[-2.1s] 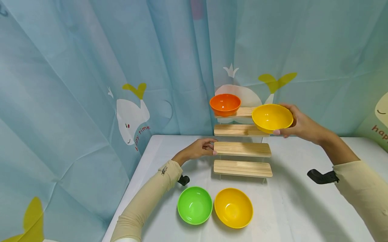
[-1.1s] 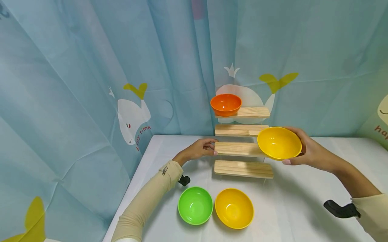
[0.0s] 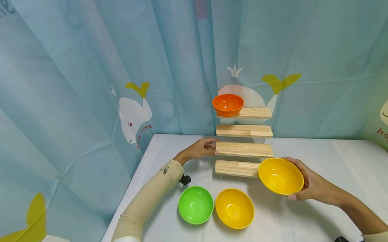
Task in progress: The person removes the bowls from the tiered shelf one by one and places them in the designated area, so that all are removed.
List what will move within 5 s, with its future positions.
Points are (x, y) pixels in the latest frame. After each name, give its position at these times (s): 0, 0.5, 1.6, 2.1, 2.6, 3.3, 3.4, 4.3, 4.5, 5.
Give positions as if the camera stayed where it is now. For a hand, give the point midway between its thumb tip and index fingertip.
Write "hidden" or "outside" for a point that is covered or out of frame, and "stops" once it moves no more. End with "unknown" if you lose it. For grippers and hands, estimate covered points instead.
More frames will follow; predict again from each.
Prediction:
yellow plastic bowl: (281, 176) (282, 191) (277, 208) (279, 211) (279, 214) stops
right hand: (292, 176) (294, 190) (289, 204) (289, 207) (289, 210) (290, 211) (290, 211) (291, 210) (296, 206) (305, 187)

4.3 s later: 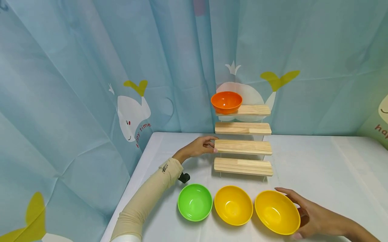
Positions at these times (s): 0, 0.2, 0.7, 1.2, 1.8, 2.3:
right hand: (290, 207) (294, 203) (303, 184) (292, 157) (274, 126) (261, 113)

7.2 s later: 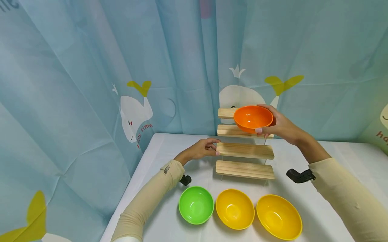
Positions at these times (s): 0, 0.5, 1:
orange plastic bowl: (253, 119) (258, 126) (266, 135)
right hand: (264, 118) (269, 126) (277, 136)

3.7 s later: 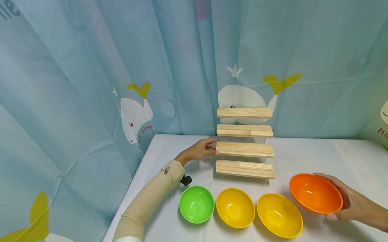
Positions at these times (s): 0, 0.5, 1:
orange plastic bowl: (316, 194) (321, 203) hidden
right hand: (326, 190) (330, 199) unknown

